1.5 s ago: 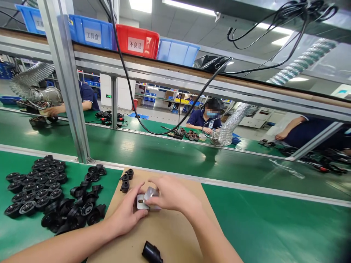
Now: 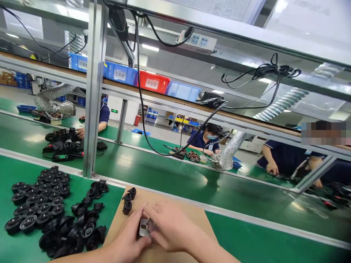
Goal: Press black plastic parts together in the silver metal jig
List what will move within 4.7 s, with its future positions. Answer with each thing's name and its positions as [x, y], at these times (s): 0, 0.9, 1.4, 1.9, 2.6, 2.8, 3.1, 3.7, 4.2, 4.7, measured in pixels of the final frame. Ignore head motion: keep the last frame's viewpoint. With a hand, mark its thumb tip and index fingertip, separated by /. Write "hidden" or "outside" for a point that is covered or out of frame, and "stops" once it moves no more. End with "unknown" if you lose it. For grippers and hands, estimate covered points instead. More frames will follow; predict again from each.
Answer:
silver metal press block: [151, 225] [155, 228] [153, 230] [153, 229] [151, 231] [153, 232] [152, 228] [162, 218] [169, 210] [169, 210]
slotted silver jig base: [148, 230] [153, 234] [152, 235] [151, 235] [151, 237] [152, 237] [149, 236] [153, 232] [153, 228] [151, 228]
black plastic cylindrical part: hidden hidden hidden hidden hidden hidden hidden [151, 221] [156, 261] outside
black plastic cylindrical part: [132, 193] [132, 193] [132, 193] [132, 193] [132, 193] [132, 193] [132, 193] [132, 193] [133, 191] [154, 200]
left hand: [145, 240]/[149, 207] [147, 244]/[147, 204] [145, 241]/[148, 203] [143, 240]/[148, 202] [142, 240]/[148, 202] [143, 238]/[148, 203] [143, 239]/[148, 203] [147, 225]/[152, 205] outside/[169, 257] [141, 238]/[147, 208]
right hand: [153, 234]/[148, 220] [160, 239]/[156, 222] [159, 238]/[153, 222] [162, 231]/[154, 223] [158, 229]/[151, 230] [159, 231]/[153, 229] [156, 244]/[150, 221] [154, 204]/[151, 194] [137, 192]/[132, 187] [159, 195]/[158, 197]

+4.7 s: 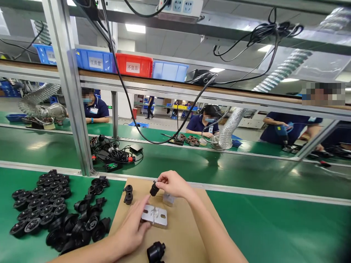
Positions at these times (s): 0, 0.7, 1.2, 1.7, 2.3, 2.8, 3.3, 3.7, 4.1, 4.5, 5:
silver metal press block: [169, 198] hidden hidden hidden [169, 196] [166, 193] [155, 203] [156, 202] [155, 204] [154, 203] [155, 206]
black plastic cylindrical part: [155, 189] [153, 204] [153, 204] [153, 201] [154, 207] [154, 207] hidden hidden hidden hidden hidden
left hand: [146, 226]/[149, 197] [147, 213]/[146, 194] [148, 211]/[146, 193] [149, 208]/[147, 193] [147, 217]/[148, 196] [146, 218]/[148, 196] [147, 219]/[147, 195] [147, 219]/[147, 195] [147, 220]/[148, 195] [148, 219]/[146, 192] [148, 220]/[146, 191]
right hand: [158, 184]/[158, 186] [157, 199]/[155, 201] [155, 198]/[156, 201] [156, 206]/[148, 200] [170, 209]/[158, 190] [170, 204]/[170, 196] [160, 217]/[154, 202] [163, 217]/[155, 201] [159, 218]/[150, 201] [153, 208]/[151, 188] [157, 219]/[150, 192]

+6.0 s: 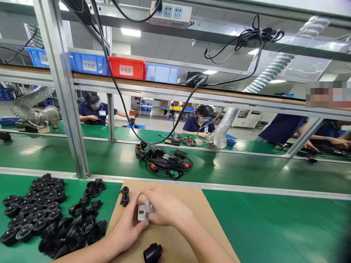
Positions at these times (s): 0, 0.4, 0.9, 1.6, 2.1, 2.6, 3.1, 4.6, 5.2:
silver metal press block: [149, 207] [148, 206] [152, 209] [151, 212] [148, 215] [151, 212] [150, 213] [167, 200] [167, 200]
black plastic cylindrical part: [125, 191] [125, 191] [125, 191] [125, 191] [125, 191] [125, 191] [125, 191] [125, 192] [149, 186]
left hand: [148, 220]/[144, 192] [146, 222]/[143, 192] [146, 225]/[143, 194] [148, 216]/[149, 191] [148, 225]/[145, 191] [146, 226]/[143, 191] [145, 223]/[143, 191] [154, 242]/[164, 227] [139, 224]/[146, 197]
right hand: [149, 219]/[145, 199] [148, 214]/[152, 201] [157, 223]/[155, 210] [153, 215]/[148, 206] [150, 210]/[145, 207] [156, 222]/[149, 201] [155, 211]/[147, 209] [126, 187]/[123, 187] [151, 179]/[152, 183]

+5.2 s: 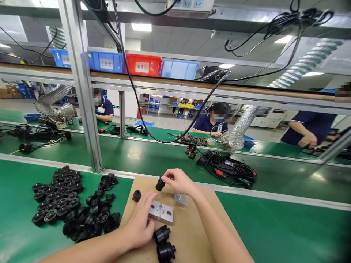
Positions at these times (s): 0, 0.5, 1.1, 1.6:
black plastic cylindrical part: [160, 184] [160, 199] stops
left hand: [150, 220]/[158, 195] [156, 210]/[153, 189] [155, 206]/[153, 189] [156, 206]/[153, 189]
right hand: [163, 178]/[163, 181] [159, 189]/[166, 193] [162, 198]/[158, 186] [164, 204]/[162, 200]

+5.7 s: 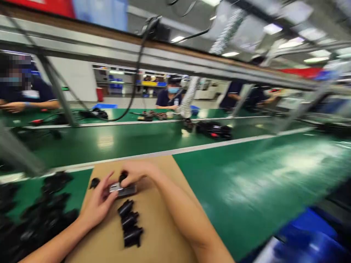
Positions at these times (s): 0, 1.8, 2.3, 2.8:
silver metal press block: hidden [135, 169] [133, 166] [130, 163]
right hand: [122, 185]/[125, 182] [137, 181]/[140, 172] unknown

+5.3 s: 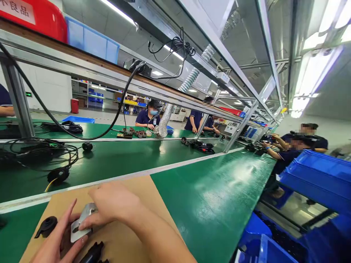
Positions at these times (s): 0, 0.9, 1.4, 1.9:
silver metal press block: [88, 214] [88, 218] [87, 218] [86, 225]
right hand: [76, 231]/[93, 206] [84, 237]/[87, 210] [81, 235]/[94, 215] [87, 230]/[87, 214]

